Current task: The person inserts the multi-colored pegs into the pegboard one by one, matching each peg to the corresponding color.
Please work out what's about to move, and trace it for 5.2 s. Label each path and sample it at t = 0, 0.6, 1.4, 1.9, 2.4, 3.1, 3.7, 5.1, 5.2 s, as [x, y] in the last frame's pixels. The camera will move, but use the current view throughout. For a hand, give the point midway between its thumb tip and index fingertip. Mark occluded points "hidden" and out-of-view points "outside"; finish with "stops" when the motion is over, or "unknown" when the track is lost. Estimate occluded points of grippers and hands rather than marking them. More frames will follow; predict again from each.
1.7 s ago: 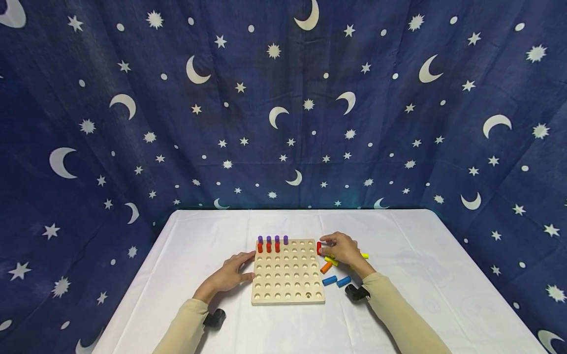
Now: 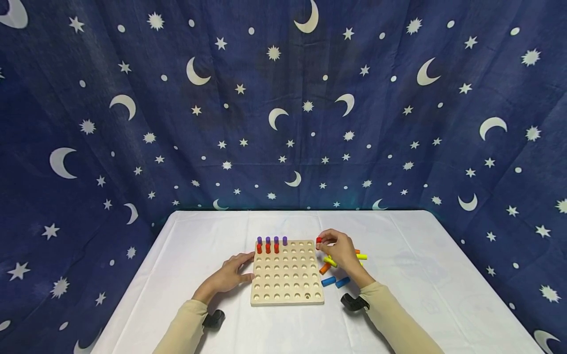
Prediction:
red peg: [319, 243] [306, 245] [289, 246] [286, 245] stops
right hand: [320, 243] [308, 245] [290, 248] [287, 247] [287, 247] [287, 248] [287, 249] [336, 240] [339, 242]

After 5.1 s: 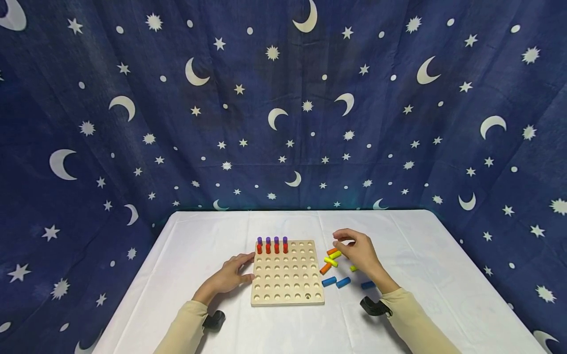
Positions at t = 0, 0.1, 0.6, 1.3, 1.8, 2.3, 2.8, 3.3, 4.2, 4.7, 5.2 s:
yellow peg: [360, 256] [360, 256] [360, 256] [360, 256] [360, 256] [361, 255] [360, 252] [352, 247] [312, 247] [293, 247] [278, 251]
right hand: [336, 240] [340, 242] [357, 246] [368, 255] [369, 259] [370, 257] [368, 248] [355, 242] [313, 244] [293, 247] [279, 251]

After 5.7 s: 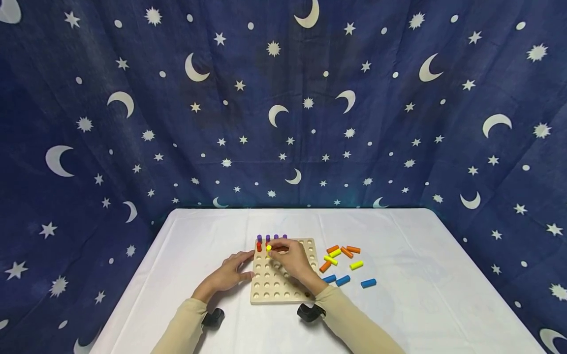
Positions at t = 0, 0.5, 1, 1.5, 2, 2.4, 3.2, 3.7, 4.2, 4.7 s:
yellow peg: [268, 250] [261, 250] [258, 253] stops
right hand: [269, 250] [262, 252] [259, 254] [259, 254] [262, 251] [268, 248] [294, 242] [316, 243] [338, 245] [356, 251]

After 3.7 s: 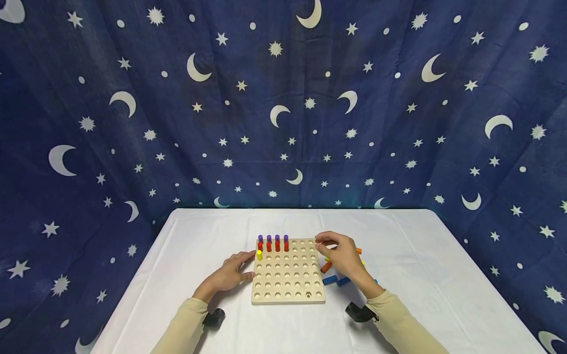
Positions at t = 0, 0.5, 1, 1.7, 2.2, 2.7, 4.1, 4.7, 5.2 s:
yellow peg: [358, 265] [358, 265] [358, 265] [358, 265] [357, 266] [358, 265] [347, 252] [332, 247] [317, 247]
right hand: [318, 243] [339, 246] [357, 251] [367, 265] [366, 267] [366, 265] [350, 250] [333, 245] [318, 248]

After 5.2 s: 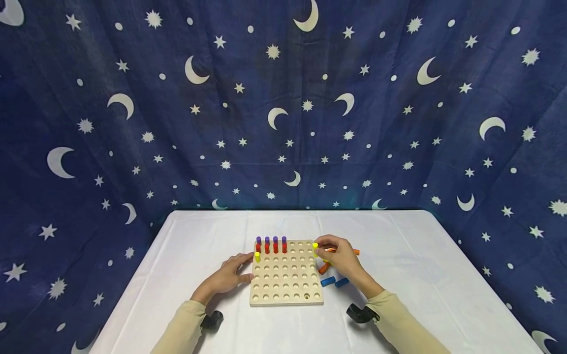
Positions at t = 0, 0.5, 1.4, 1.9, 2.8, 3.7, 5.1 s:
yellow peg: [315, 248] [293, 251] [272, 252] [266, 253] stops
right hand: [316, 249] [294, 252] [273, 252] [267, 255] [269, 255] [291, 250] [336, 255]

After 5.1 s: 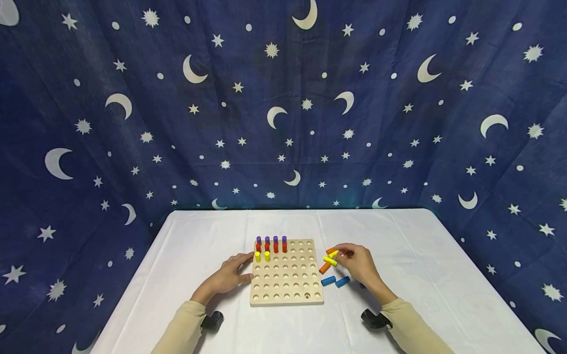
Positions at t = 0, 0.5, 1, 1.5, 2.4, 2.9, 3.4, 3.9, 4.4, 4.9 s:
yellow peg: [330, 261] [330, 261] [330, 260] [331, 259] [338, 253] [327, 247] [310, 247] [293, 247] [283, 249] [277, 253]
right hand: [336, 254] [339, 263] [337, 265] [339, 264] [341, 248] [329, 245] [312, 247] [294, 247] [284, 249] [278, 253]

